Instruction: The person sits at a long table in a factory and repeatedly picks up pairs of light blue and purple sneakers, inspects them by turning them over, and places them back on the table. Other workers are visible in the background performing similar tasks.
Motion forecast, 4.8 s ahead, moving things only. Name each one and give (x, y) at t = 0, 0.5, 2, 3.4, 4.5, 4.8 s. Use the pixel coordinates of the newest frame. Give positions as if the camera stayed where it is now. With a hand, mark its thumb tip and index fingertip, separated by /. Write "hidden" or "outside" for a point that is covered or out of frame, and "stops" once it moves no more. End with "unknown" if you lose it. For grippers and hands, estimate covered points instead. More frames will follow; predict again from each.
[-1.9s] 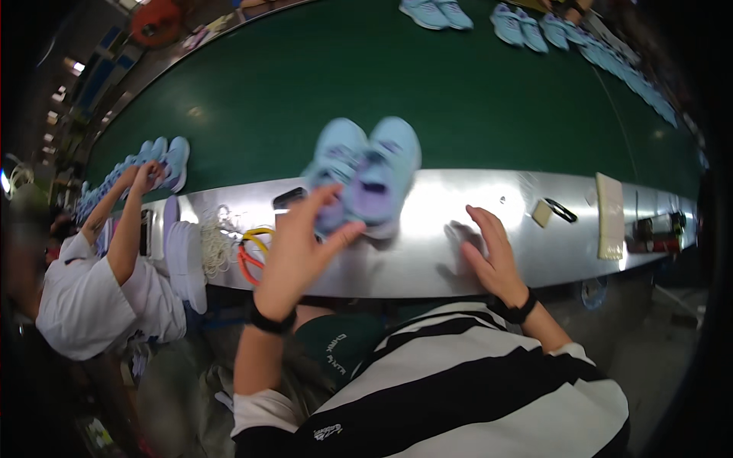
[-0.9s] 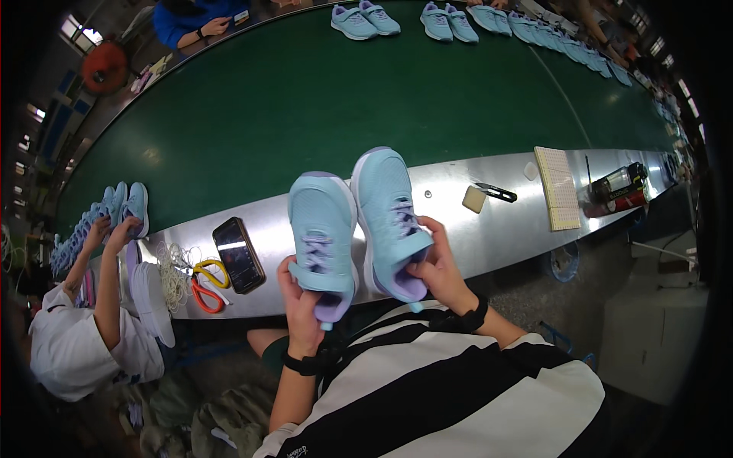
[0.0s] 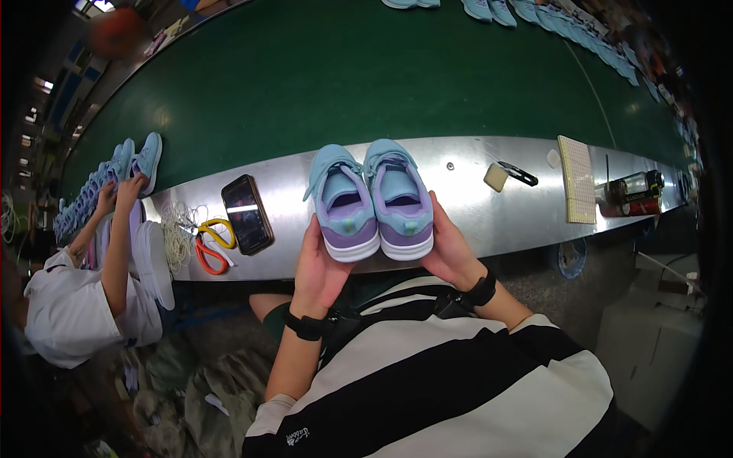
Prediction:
light blue and purple sneaker: (342, 203) (344, 207) (348, 223) (377, 176) (428, 1) (428, 1)
light blue and purple sneaker: (399, 199) (410, 203) (399, 218) (387, 236) outside outside
light blue and purple sneaker: hidden hidden hidden (166, 148) (166, 148) (182, 136)
left hand: (312, 218)/(340, 203) (315, 229)/(325, 202) (401, 192)/(390, 199) (317, 223)/(319, 222) (246, 175)/(243, 166) (189, 167)/(170, 149)
right hand: (433, 192)/(394, 192) (444, 193)/(413, 184) (516, 190)/(523, 182) (393, 219)/(390, 197) (426, 280)/(410, 220) (423, 273)/(403, 219)

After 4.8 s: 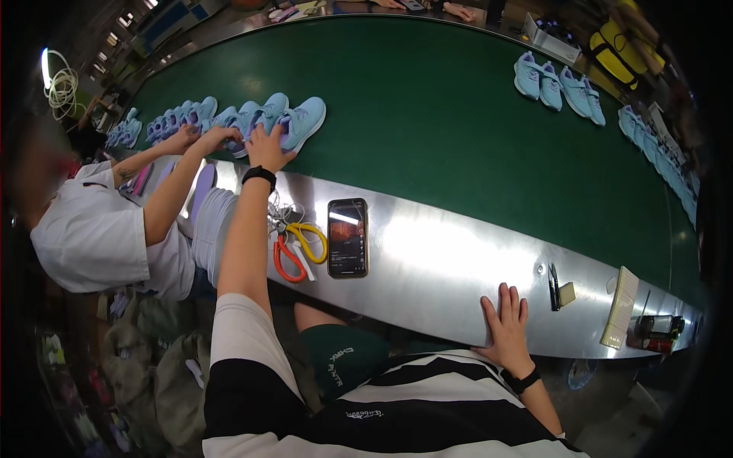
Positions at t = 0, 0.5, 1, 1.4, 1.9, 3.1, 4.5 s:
light blue and purple sneaker: (268, 117) (330, 122) (490, 303) (479, 307) (501, 315) (628, 165) (628, 165)
light blue and purple sneaker: (301, 124) (367, 138) (515, 305) (526, 315) (545, 318) (624, 166) (624, 166)
left hand: (291, 155)/(279, 129) (347, 170)/(333, 142) (451, 326)/(438, 293) (417, 311)/(422, 287) (435, 325)/(430, 284) (416, 287)/(421, 268) (409, 290)/(414, 282)
right hand: (476, 350)/(484, 299) (470, 353)/(483, 299) (497, 325)/(513, 294) (492, 331)/(495, 296) (493, 329)/(515, 294) (521, 301)/(512, 289) (523, 182)/(528, 156)

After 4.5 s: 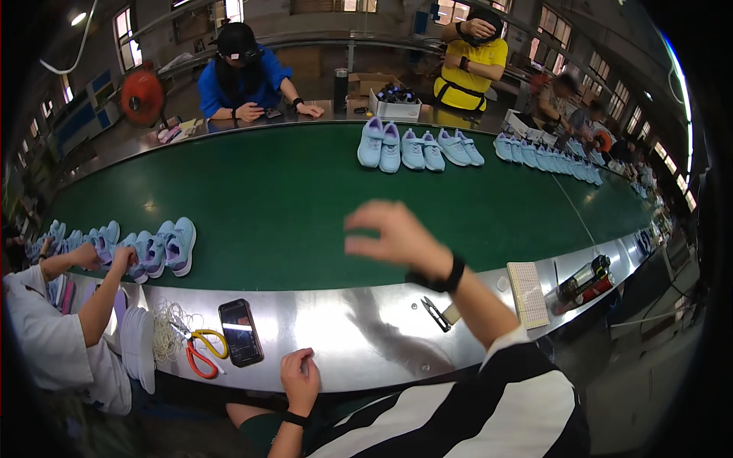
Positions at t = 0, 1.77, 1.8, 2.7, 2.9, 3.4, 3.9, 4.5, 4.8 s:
light blue and purple sneaker: (159, 248) (342, 338) (345, 338) (326, 334) (335, 341) (323, 341) (323, 327) (336, 334) (376, 318)
light blue and purple sneaker: (181, 245) (385, 325) (387, 326) (378, 326) (379, 333) (382, 333) (369, 319) (375, 328) (380, 370)
left hand: (308, 361)/(310, 353) (347, 370)/(324, 347) (348, 370)/(325, 348) (322, 376)/(316, 350) (332, 376)/(318, 347) (301, 344)/(314, 335) (301, 339)/(310, 327) (312, 349)/(314, 333) (306, 351)/(311, 342)
right hand: (354, 243)/(355, 221) (395, 355)/(406, 321) (397, 356)/(408, 322) (401, 363)/(399, 337) (393, 365)/(390, 334) (405, 322)/(384, 318) (398, 318)/(380, 310) (365, 354)/(353, 352) (386, 356)/(385, 342)

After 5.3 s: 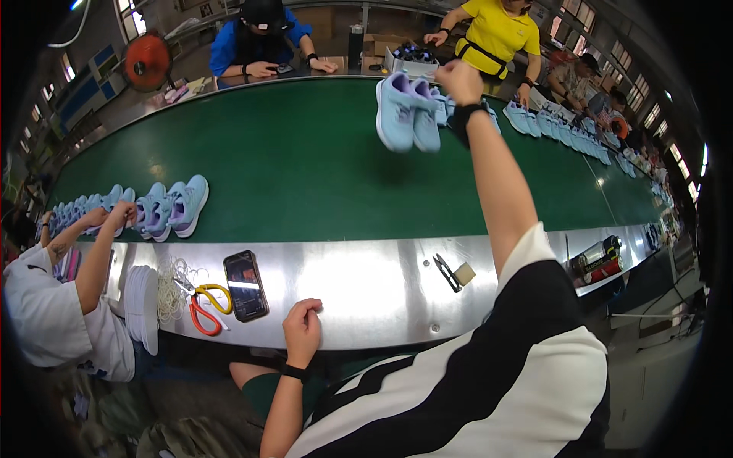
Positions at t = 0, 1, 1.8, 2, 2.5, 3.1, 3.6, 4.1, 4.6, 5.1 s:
light blue and purple sneaker: (395, 112) (421, 99) stops
light blue and purple sneaker: (168, 210) (172, 206) (350, 291) (350, 295) (335, 298) (337, 299) (327, 281) (322, 295) (329, 310) (340, 292)
light blue and purple sneaker: (189, 205) (194, 207) (387, 284) (389, 287) (394, 291) (391, 290) (376, 276) (378, 290) (388, 301) (379, 288)
left hand: (310, 311)/(316, 305) (191, 240)/(180, 220) (337, 325)/(315, 296) (346, 331)/(330, 304) (325, 336)/(316, 305) (321, 312)/(309, 290) (303, 292)/(319, 280) (292, 297)/(306, 283) (302, 312)/(303, 291) (328, 314)/(320, 297)
right hand: (428, 75)/(440, 72) (394, 353)/(374, 315) (390, 302)/(405, 276) (398, 312)/(408, 281) (399, 323)/(393, 289) (402, 300)/(411, 266) (405, 266)/(375, 265) (413, 277)/(387, 272) (416, 292)/(396, 282) (375, 321)/(356, 312)

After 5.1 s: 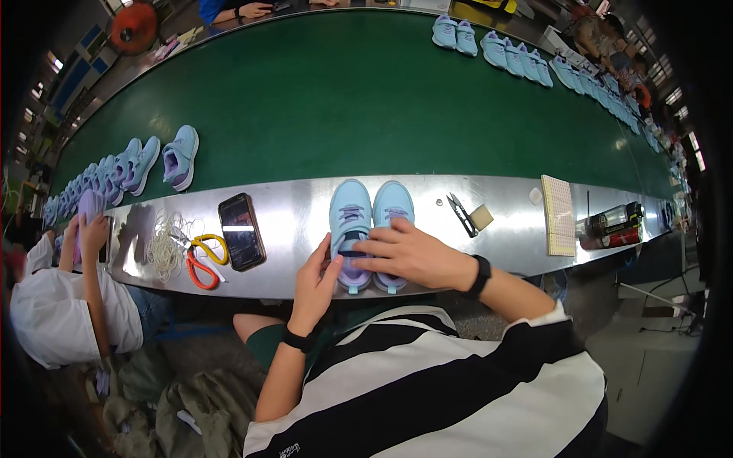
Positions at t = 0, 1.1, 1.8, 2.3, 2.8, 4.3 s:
light blue and purple sneaker: (350, 232) (479, 41) stops
light blue and purple sneaker: (393, 229) (459, 36) stops
light blue and purple sneaker: (142, 165) (142, 165) (142, 165) (148, 160) (341, 220) (340, 242)
light blue and purple sneaker: (180, 157) (180, 157) (191, 149) (176, 154) (395, 229) (400, 235)
left hand: (337, 258)/(328, 239) (311, 260)/(310, 255) (202, 177)/(186, 169) (178, 177)/(164, 167) (342, 261)/(324, 229) (313, 247)/(317, 231)
right hand: (386, 267)/(366, 256) (367, 173)/(367, 140) (389, 305)/(390, 257) (388, 304)/(386, 257) (403, 253)/(417, 213) (424, 226)/(411, 210)

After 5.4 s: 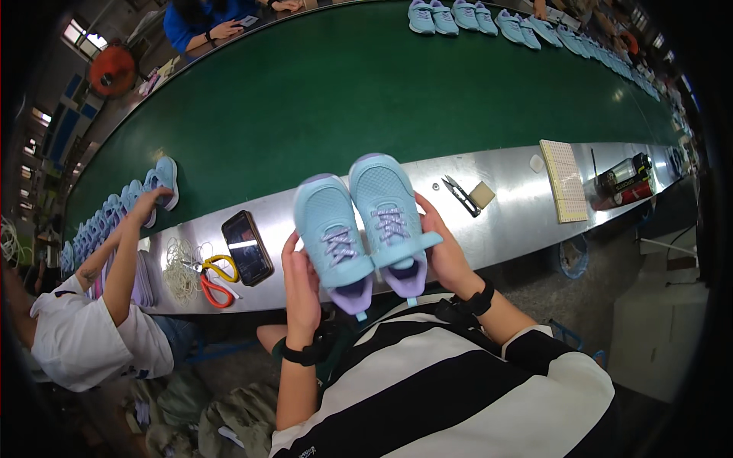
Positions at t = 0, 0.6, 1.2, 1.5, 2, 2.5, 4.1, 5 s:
light blue and purple sneaker: (333, 242) (354, 222) (436, 24) (419, 15) (419, 15) (419, 15) (419, 15) hidden
light blue and purple sneaker: (392, 224) (396, 226) (397, 18) (393, 9) (393, 9) (393, 9) (393, 9) hidden
light blue and purple sneaker: hidden hidden (143, 195) (143, 195) (143, 195) (159, 187) (333, 230) (327, 231)
light blue and purple sneaker: hidden (168, 177) (168, 177) (168, 177) (168, 177) (184, 173) (395, 214) (375, 212)
left hand: (291, 256)/(301, 236) (323, 250)/(325, 241) (320, 255)/(328, 253) (313, 258)/(320, 256) (252, 216)/(246, 206) (197, 191)/(179, 188) (335, 281)/(307, 249) (303, 241)/(325, 226)
right hand: (427, 217)/(414, 199) (389, 243)/(385, 238) outside (331, 59)/(335, 42) (410, 295)/(390, 254) (416, 295)/(397, 257) (419, 263)/(423, 215) (405, 194)/(377, 192)

